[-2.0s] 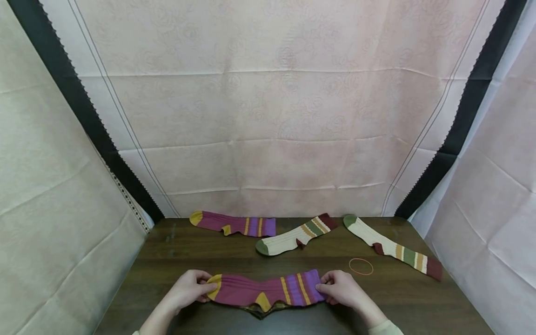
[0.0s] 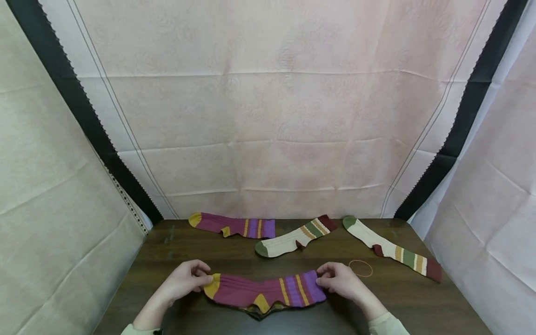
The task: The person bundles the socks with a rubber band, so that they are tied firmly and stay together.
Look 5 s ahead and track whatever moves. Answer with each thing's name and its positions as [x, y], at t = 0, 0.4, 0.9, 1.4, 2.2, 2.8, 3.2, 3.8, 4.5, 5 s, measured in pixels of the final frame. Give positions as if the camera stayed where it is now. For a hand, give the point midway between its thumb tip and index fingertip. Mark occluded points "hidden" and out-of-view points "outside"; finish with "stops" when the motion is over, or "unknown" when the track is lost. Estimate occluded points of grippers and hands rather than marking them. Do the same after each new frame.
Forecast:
magenta and purple sock with yellow stripes: [232, 225] [232, 225] [232, 225] [231, 223] [231, 225] [222, 229] [216, 230] [211, 235] [211, 239] [211, 241]
left hand: [210, 275] [217, 258] [236, 243] [240, 238] [235, 240] unknown
right hand: [314, 278] [306, 261] [293, 254] [289, 256] [287, 253] [278, 252] [271, 253] [257, 252] [251, 238] [248, 240]

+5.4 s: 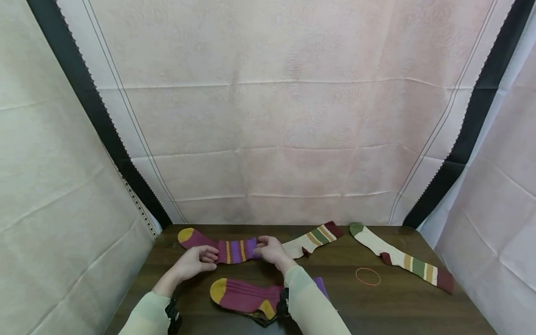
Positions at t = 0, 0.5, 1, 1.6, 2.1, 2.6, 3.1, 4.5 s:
magenta and purple sock with yellow stripes: [219, 248] [219, 252] [217, 253] [222, 252] [224, 253] [225, 253] [227, 254] [244, 251]
left hand: [216, 260] [216, 259] [209, 248] [190, 237] [186, 237] [184, 245] [185, 245] [195, 238]
right hand: [254, 244] [252, 243] [248, 249] [254, 249] [255, 251] [257, 254] [261, 250] [288, 246]

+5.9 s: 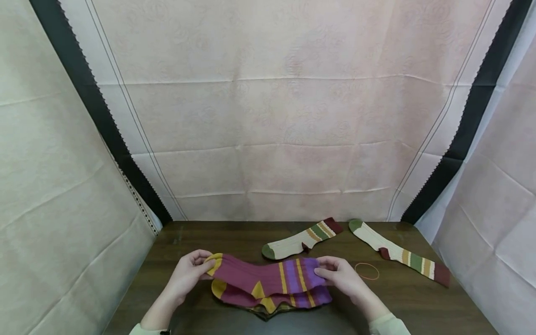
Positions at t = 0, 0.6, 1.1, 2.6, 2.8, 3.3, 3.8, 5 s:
magenta and purple sock with yellow stripes: [263, 277] [271, 278] [274, 287] [271, 291] [271, 291] [270, 289] stops
left hand: [214, 258] [218, 261] [224, 271] [221, 283] [221, 284] [221, 281] [221, 276] [256, 257]
right hand: [312, 267] [322, 268] [325, 273] [318, 283] [318, 285] [317, 282] [318, 280] [323, 261]

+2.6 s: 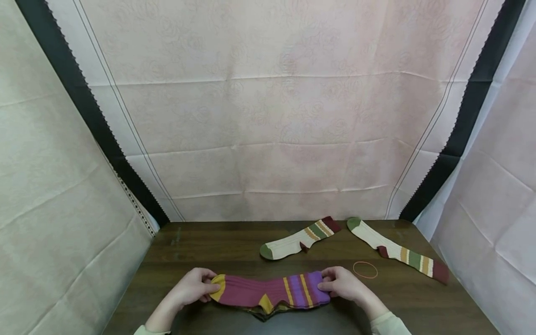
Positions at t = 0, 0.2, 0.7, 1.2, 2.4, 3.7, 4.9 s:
left hand: [218, 285] [219, 286] [218, 282] [218, 278] [253, 257] [262, 253] [252, 255]
right hand: [317, 282] [316, 284] [315, 282] [317, 280] [321, 260] [318, 250] [327, 232]

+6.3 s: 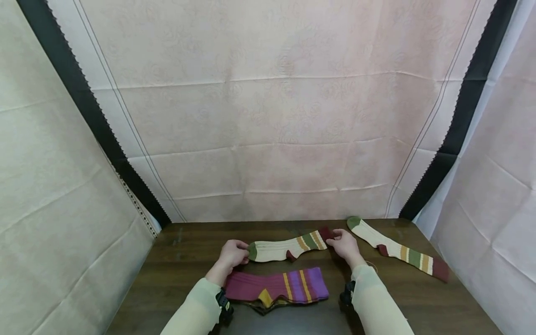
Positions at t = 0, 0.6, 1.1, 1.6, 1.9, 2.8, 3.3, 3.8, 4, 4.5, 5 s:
cream sock with green and orange stripes: [289, 248] [289, 249] [286, 250] [280, 256] [276, 256] [269, 273] [268, 281] [267, 284] stops
left hand: [247, 251] [246, 248] [242, 244] [234, 241] [229, 242] [220, 256] [219, 261] [217, 270] [216, 271] stops
right hand: [329, 237] [330, 239] [328, 240] [324, 248] [322, 250] [319, 261] [317, 267] [315, 274] [314, 278] [317, 280] [325, 265]

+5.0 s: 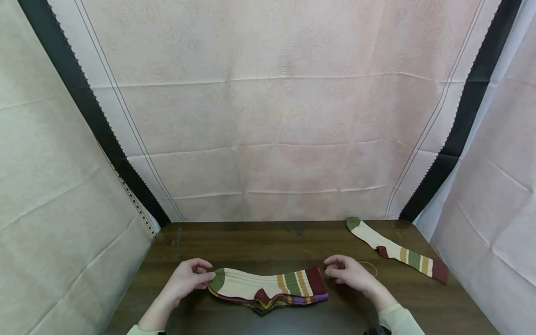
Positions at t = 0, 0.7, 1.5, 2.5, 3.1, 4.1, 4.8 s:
cream sock with green and orange stripes: [392, 248] [391, 246] [380, 245] [337, 243] [321, 245] [315, 247] [314, 246]
left hand: [211, 272] [213, 256] [215, 257] [239, 250] [259, 248] [269, 251] [268, 251]
right hand: [325, 266] [358, 231] [351, 236] [312, 244] [298, 248] [291, 251] [293, 250]

